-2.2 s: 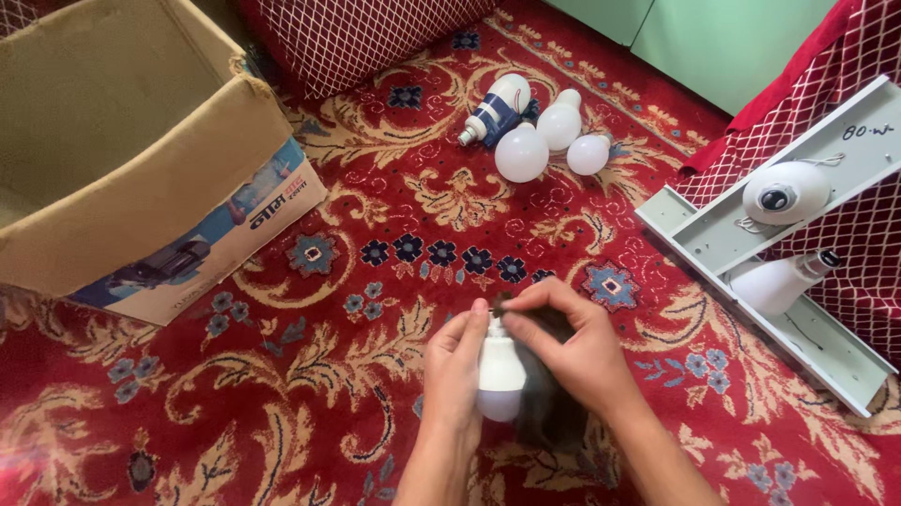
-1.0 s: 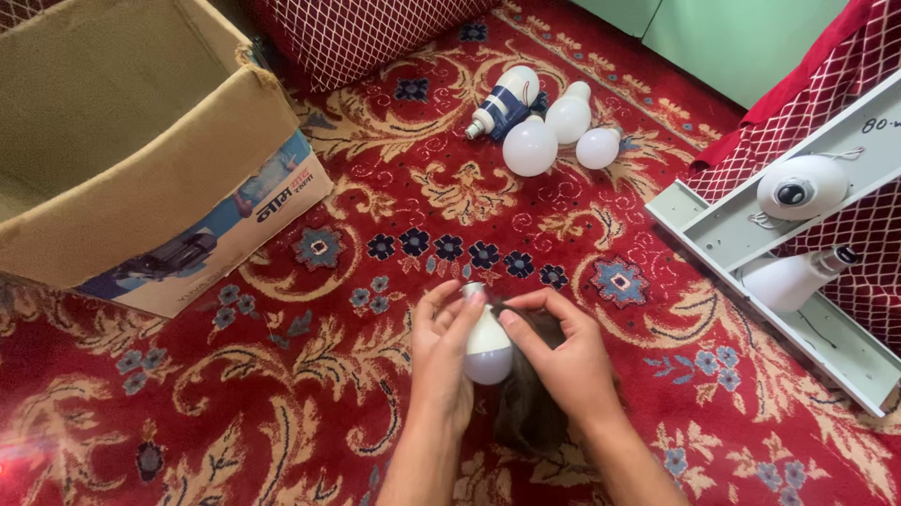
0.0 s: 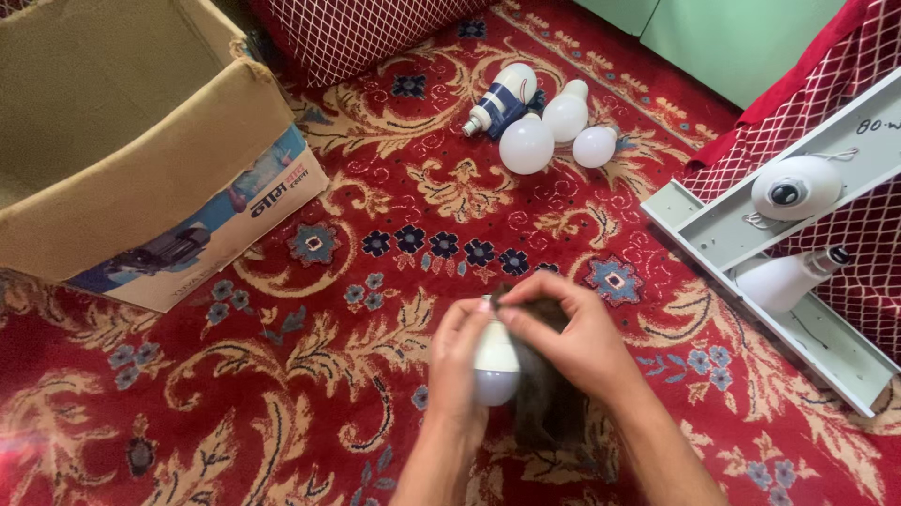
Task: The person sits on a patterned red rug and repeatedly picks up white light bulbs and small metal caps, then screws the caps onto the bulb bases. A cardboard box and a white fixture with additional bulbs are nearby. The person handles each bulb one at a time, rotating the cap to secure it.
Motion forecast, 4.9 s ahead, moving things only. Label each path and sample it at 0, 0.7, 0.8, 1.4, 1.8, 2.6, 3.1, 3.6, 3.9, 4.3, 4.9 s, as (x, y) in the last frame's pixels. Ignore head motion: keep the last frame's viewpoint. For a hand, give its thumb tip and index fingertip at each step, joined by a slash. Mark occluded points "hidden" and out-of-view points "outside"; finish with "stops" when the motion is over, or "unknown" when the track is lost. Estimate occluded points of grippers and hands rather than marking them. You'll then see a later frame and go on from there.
small white light bulb: (496, 363) (473, 318) (471, 325) (469, 324) (469, 325) (470, 322) (471, 324) (476, 325) (480, 327) (463, 329) (455, 325)
dark brown cloth: (546, 387) (542, 383) (529, 386) (514, 383) (522, 384) (522, 390) (509, 378) (516, 379) (525, 380) (562, 342) (558, 342)
left hand: (483, 310)/(491, 314) (492, 317)/(486, 286) (489, 321)/(485, 291) (486, 324)/(485, 294) (486, 324)/(483, 295) (490, 323)/(483, 295) (488, 325)/(484, 297) (490, 331)/(484, 303) (473, 314)/(466, 293) (451, 299)/(461, 289) (442, 296)/(437, 292)
right hand: (503, 317)/(503, 308) (513, 310)/(513, 294) (499, 312)/(502, 302) (497, 304)/(503, 296) (495, 312)/(500, 303) (505, 318)/(506, 317) (498, 307)/(505, 301) (502, 304)/(505, 300) (508, 300)/(509, 299) (468, 353)/(471, 297) (471, 354)/(463, 302)

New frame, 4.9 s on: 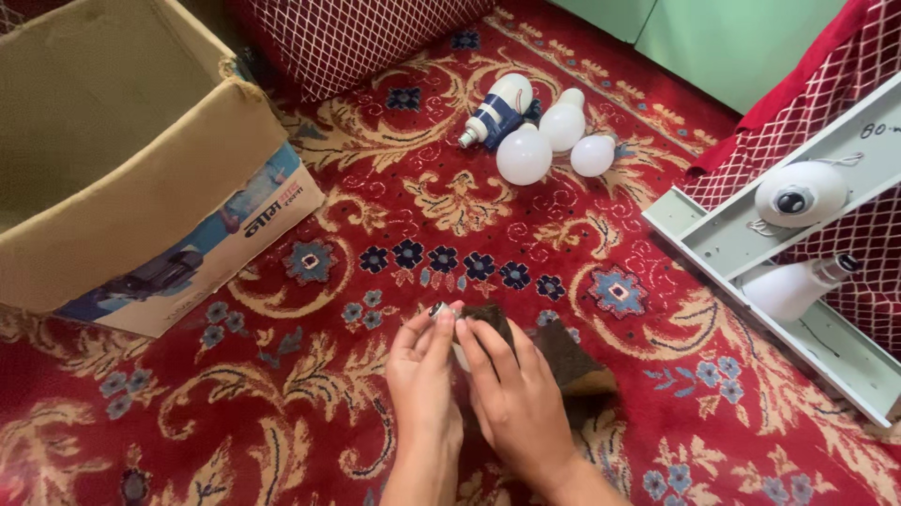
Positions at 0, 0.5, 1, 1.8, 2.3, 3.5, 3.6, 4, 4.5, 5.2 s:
small white light bulb: (456, 346) (459, 349) (464, 344) (462, 344) (453, 341) (511, 319) (517, 309) (495, 264) (484, 177) (470, 183)
dark brown cloth: (563, 365) (532, 386) (510, 396) (507, 388) (552, 371) (536, 398) (535, 391) (563, 346) (581, 302) (565, 330)
left hand: (442, 315)/(437, 310) (433, 315)/(431, 304) (445, 311)/(440, 292) (438, 311)/(437, 296) (436, 304)/(439, 290) (494, 314)/(498, 297) (513, 319)/(503, 296) (500, 262)/(477, 247) (479, 202)/(460, 185) (433, 219)/(421, 162)
right hand: (473, 377)/(465, 323) (480, 356)/(474, 331) (481, 337)/(484, 333) (480, 341)/(487, 333) (464, 383)/(457, 328) (496, 356)/(519, 287) (508, 346)/(531, 285) (568, 278)/(571, 268) (590, 273)/(589, 266) (584, 289)/(582, 281)

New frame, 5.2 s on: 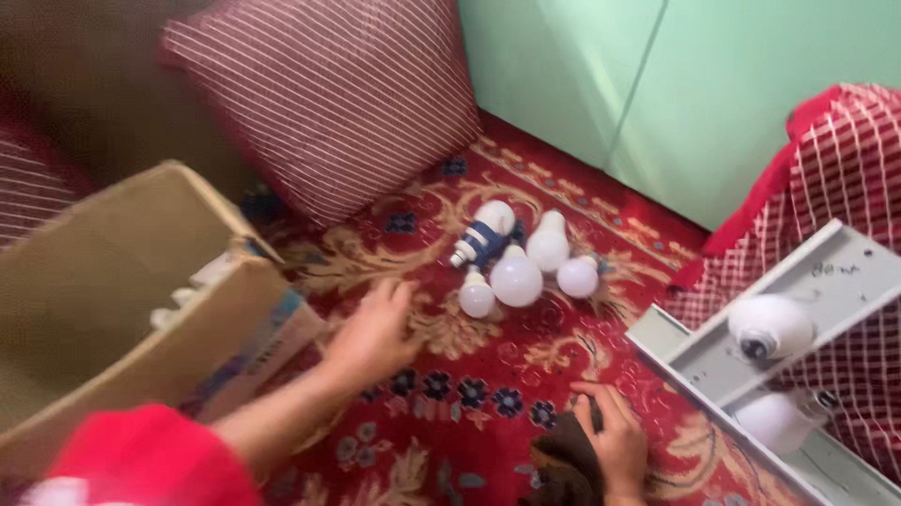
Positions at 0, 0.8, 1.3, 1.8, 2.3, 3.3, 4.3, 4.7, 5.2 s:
white light bulb with metal cap: hidden (188, 445) (171, 417) (155, 390) (139, 365) (447, 497) outside outside outside
dark brown cloth: (566, 458) hidden hidden hidden outside outside outside outside outside
open cardboard box: (148, 323) (215, 354) (179, 377) (93, 378) (19, 369) (27, 395) stops
left hand: (426, 339)/(412, 282) (243, 490)/(290, 402) (182, 431)/(195, 424) (219, 415)/(213, 403) (147, 374)/(125, 332) (414, 447)/(456, 440) (455, 469)/(475, 455) (511, 488)/(532, 490) (432, 447)/(461, 466)
right hand: (583, 397)/(581, 387) (416, 485)/(390, 427) (274, 464)/(259, 453) (209, 473)/(193, 468) (200, 426)/(149, 389) (532, 448)/(536, 433) (506, 481)/(510, 468) (594, 429)/(587, 421) outside

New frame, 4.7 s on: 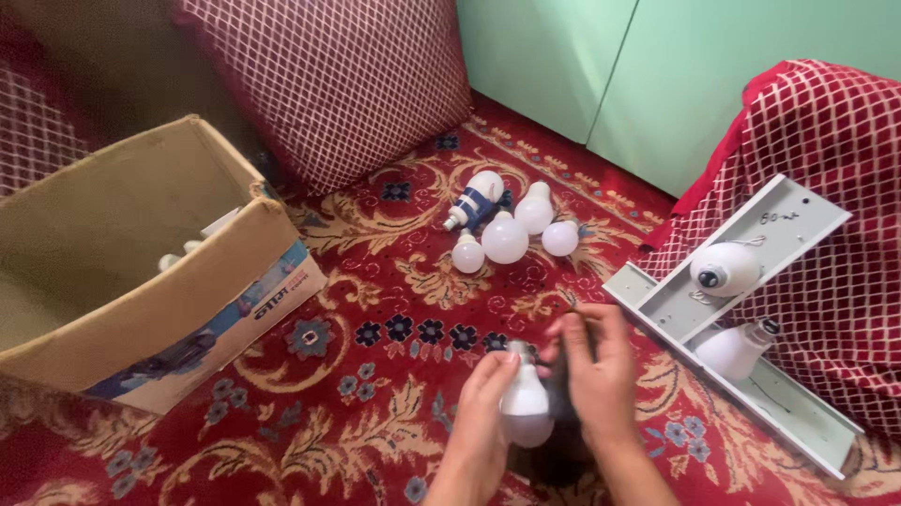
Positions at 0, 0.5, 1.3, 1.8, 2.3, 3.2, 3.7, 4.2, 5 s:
white light bulb with metal cap: (525, 401) (470, 374) (470, 375) (467, 394) (484, 385) (511, 380) (508, 385) (508, 378) (478, 377)
dark brown cloth: (559, 422) (505, 432) (514, 423) (510, 432) (526, 423) (548, 418) (550, 418) (547, 409) (534, 418)
left hand: (506, 354)/(521, 358) (449, 328)/(469, 345) (458, 323)/(466, 335) (455, 331)/(466, 342) (483, 339)/(491, 336) (508, 346)/(505, 338) (507, 347)/(506, 344) (506, 341)/(498, 337) (467, 330)/(475, 325)
right hand: (568, 309)/(564, 309) (478, 377)/(471, 354) (489, 375)/(487, 362) (481, 387)/(474, 368) (508, 352)/(506, 336) (527, 330)/(523, 315) (526, 333)/(523, 320) (522, 330)/(520, 316) (495, 364)/(491, 352)

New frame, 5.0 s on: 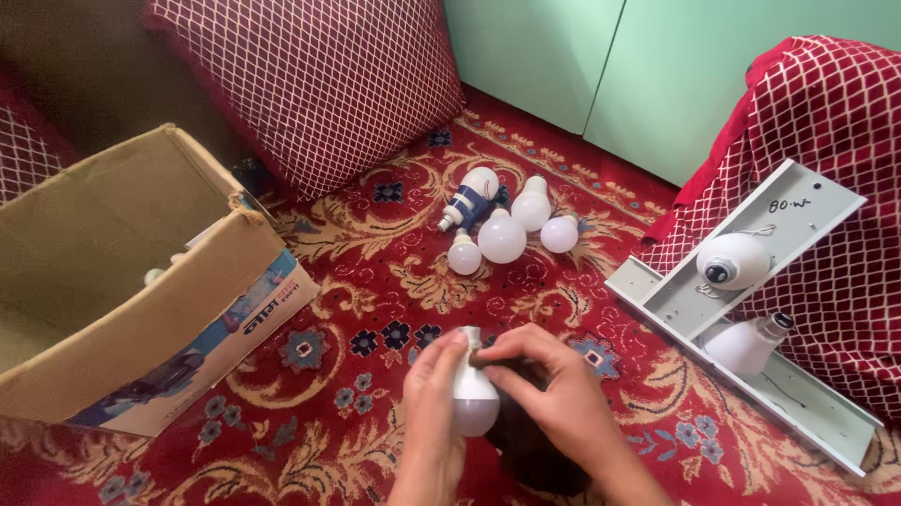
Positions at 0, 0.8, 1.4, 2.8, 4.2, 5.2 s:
white light bulb with metal cap: (473, 389) (487, 403) (478, 373) (481, 364) (469, 365) (452, 371)
dark brown cloth: (531, 436) (537, 434) (531, 436) (530, 431) (577, 439) (563, 425)
left hand: (460, 339)/(470, 333) (475, 346)/(488, 349) (496, 368)/(487, 335) (500, 361)/(492, 327) (447, 343)/(452, 331) (437, 336)/(437, 331)
right hand: (490, 376)/(486, 363) (502, 355)/(505, 340) (502, 362)/(501, 345) (508, 344)/(510, 331) (474, 389)/(480, 335) (466, 407)/(457, 349)

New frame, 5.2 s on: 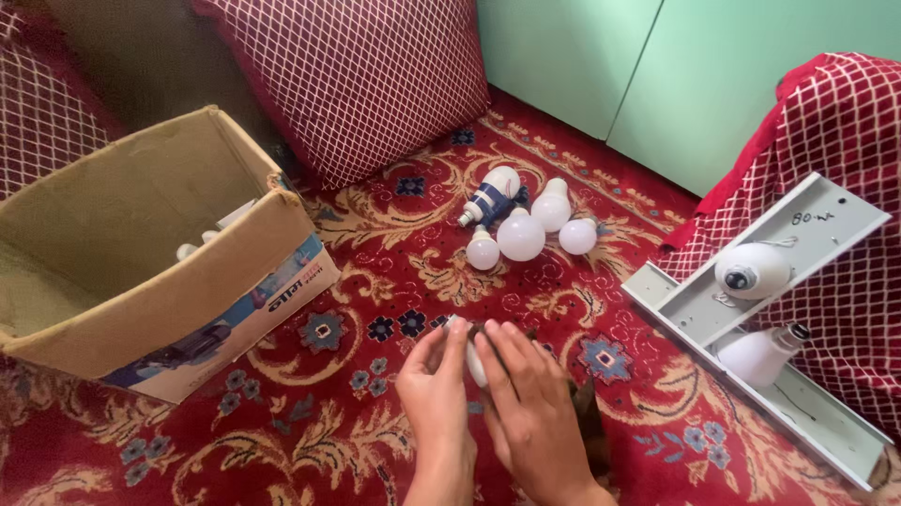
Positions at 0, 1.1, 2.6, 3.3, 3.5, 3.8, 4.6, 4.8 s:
white light bulb with metal cap: (472, 358) (508, 344) (496, 355) (499, 355) (508, 355) (510, 352) (486, 353) (508, 354)
dark brown cloth: (581, 415) (591, 411) (611, 419) (599, 393) (592, 407) (536, 393) (604, 401) (534, 392)
left hand: (459, 324)/(457, 320) (483, 314)/(501, 314) (477, 323)/(485, 323) (478, 332)/(490, 332) (478, 327)/(486, 318) (480, 328)/(495, 327) (468, 327)/(472, 320) (479, 330)/(481, 320)
right hand: (485, 393)/(482, 336) (505, 370)/(518, 307) (505, 371)/(502, 317) (509, 376)/(509, 322) (492, 382)/(511, 318) (503, 376)/(517, 322) (486, 373)/(490, 319) (486, 374)/(506, 307)

